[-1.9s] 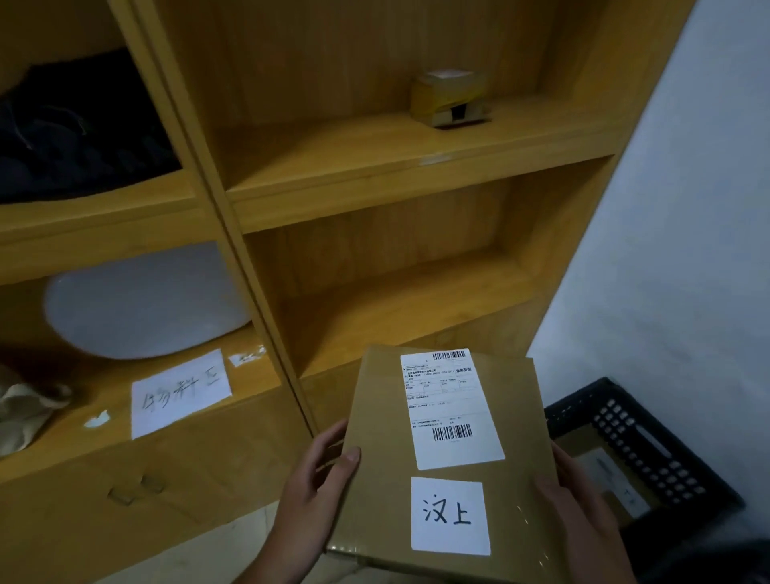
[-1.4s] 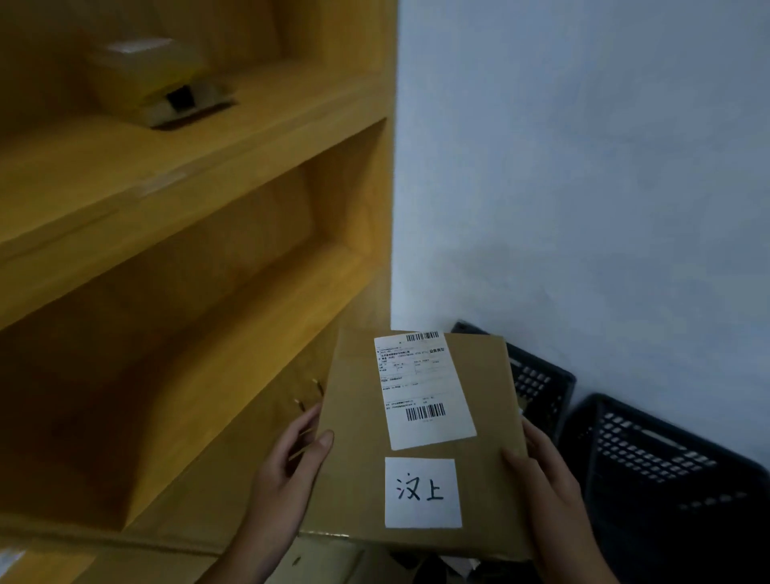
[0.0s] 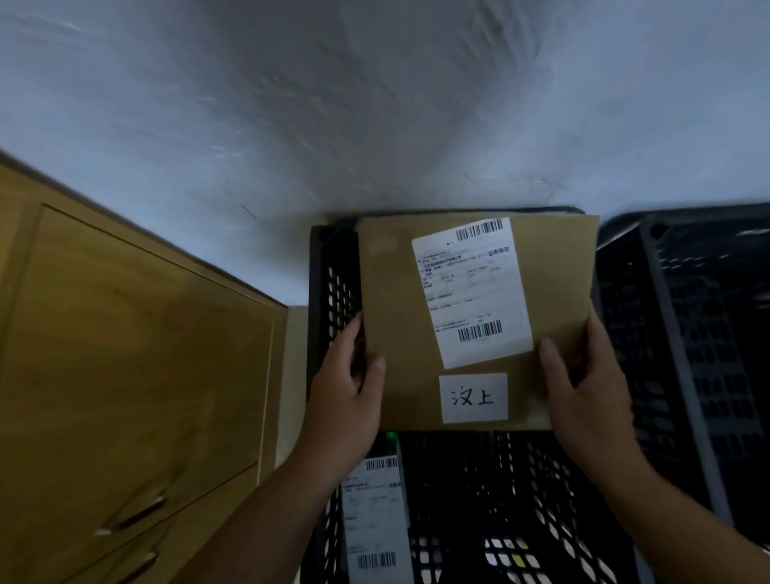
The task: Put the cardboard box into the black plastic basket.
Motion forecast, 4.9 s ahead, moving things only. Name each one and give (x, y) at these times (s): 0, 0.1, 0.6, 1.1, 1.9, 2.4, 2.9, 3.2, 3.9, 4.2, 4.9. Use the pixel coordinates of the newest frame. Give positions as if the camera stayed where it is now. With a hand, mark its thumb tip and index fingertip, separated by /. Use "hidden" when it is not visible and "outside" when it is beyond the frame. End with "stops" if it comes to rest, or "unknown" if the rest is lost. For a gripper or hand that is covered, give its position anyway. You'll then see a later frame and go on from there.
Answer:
flat cardboard box with slanted shipping label: (474, 323) (471, 339) (437, 339) (450, 334) stops
left hand: (376, 356)/(363, 313) (378, 368)/(363, 325) (397, 362)/(359, 322) (424, 545)/(394, 404) unknown
right hand: (546, 342)/(588, 298) (537, 356)/(588, 314) (476, 355)/(525, 313) (606, 505)/(635, 364) unknown

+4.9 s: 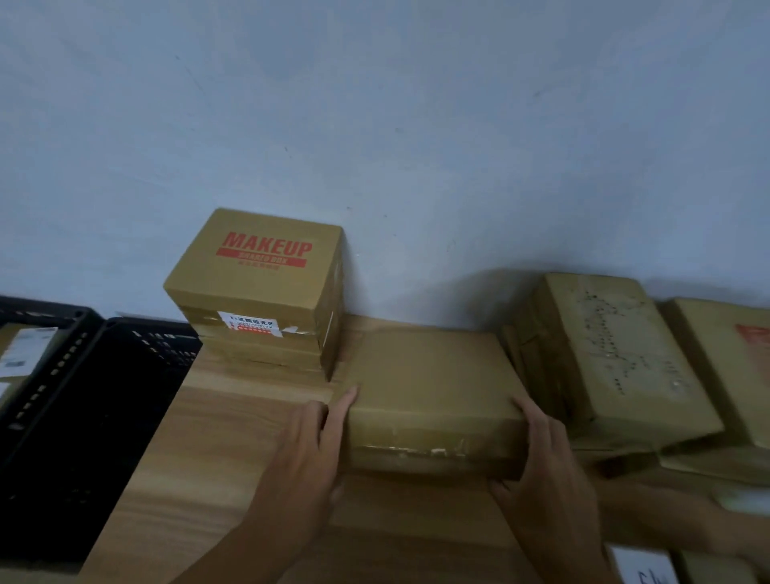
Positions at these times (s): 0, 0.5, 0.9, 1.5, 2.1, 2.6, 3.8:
flat cardboard box with torn-corner shipping label: (433, 397) (444, 454) (342, 513) outside outside outside outside
left hand: (347, 504)/(350, 393) (319, 540)/(259, 413) outside/(59, 506) outside unknown
right hand: (485, 501)/(510, 399) outside/(548, 426) (466, 555)/(503, 421) outside/(106, 568) outside outside outside

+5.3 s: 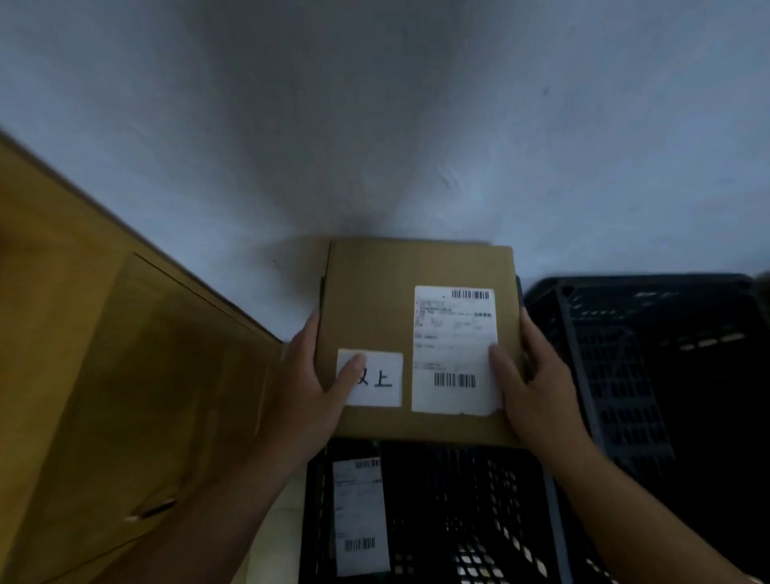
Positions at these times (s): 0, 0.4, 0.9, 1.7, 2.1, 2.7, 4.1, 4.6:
flat cardboard box with torn-corner shipping label: (419, 342) (423, 352) (422, 359) stops
left hand: (362, 355)/(319, 304) (379, 373)/(339, 330) (387, 373)/(352, 331) unknown
right hand: (495, 349)/(523, 306) (481, 356)/(508, 320) (465, 362)/(492, 322) unknown

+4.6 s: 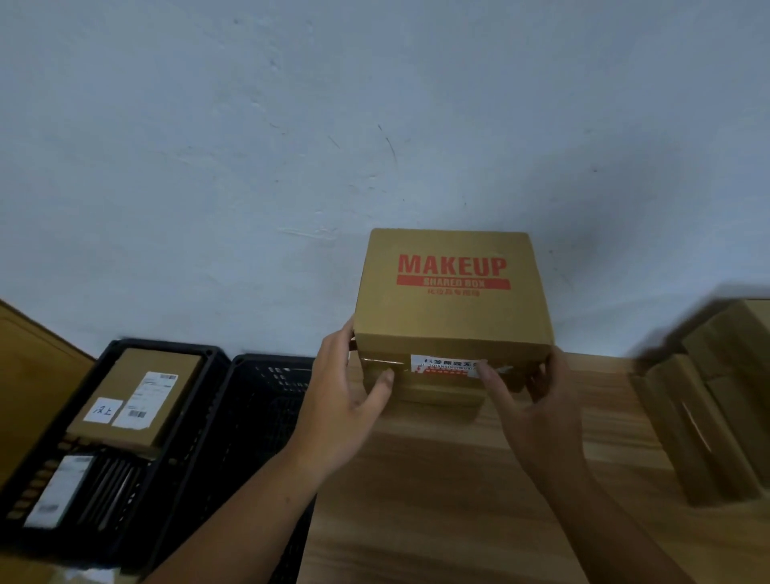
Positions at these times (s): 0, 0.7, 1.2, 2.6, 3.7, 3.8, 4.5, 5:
MAKEUP cardboard box with red and white seal sticker: (452, 303) (435, 398) (290, 512) outside outside outside outside (72, 485)
left hand: (391, 371)/(369, 318) (398, 506)/(329, 373) outside/(115, 548) outside outside outside outside (32, 472)/(47, 463)
right hand: (484, 377)/(515, 340) (571, 417)/(544, 383) outside/(389, 472) outside outside outside outside/(33, 490) (68, 488)/(124, 470)

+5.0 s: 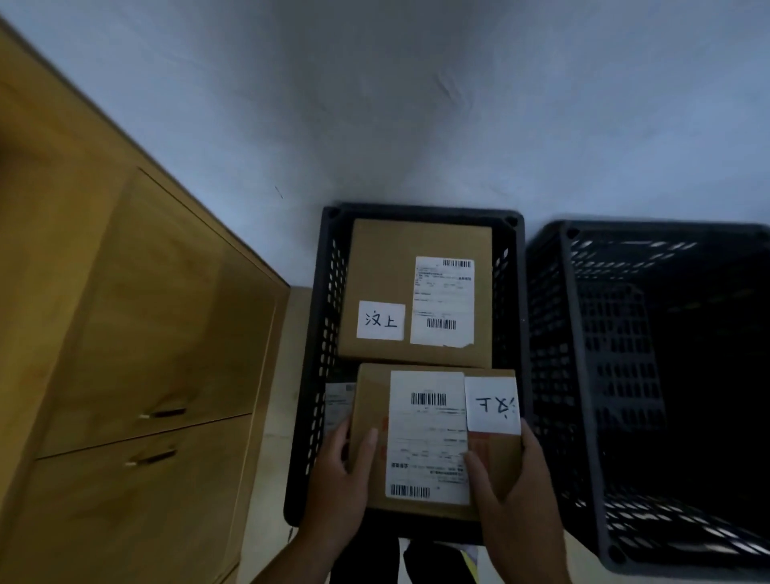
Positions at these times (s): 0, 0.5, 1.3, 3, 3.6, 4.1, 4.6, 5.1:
MAKEUP cardboard box with red and white seal sticker: (438, 441) (441, 437) (430, 422) hidden hidden hidden hidden hidden
left hand: (372, 429)/(366, 408) (394, 438)/(360, 398) (420, 458)/(417, 421) unknown
right hand: (466, 454)/(522, 417) (459, 450)/(519, 420) (447, 453)/(481, 404) unknown

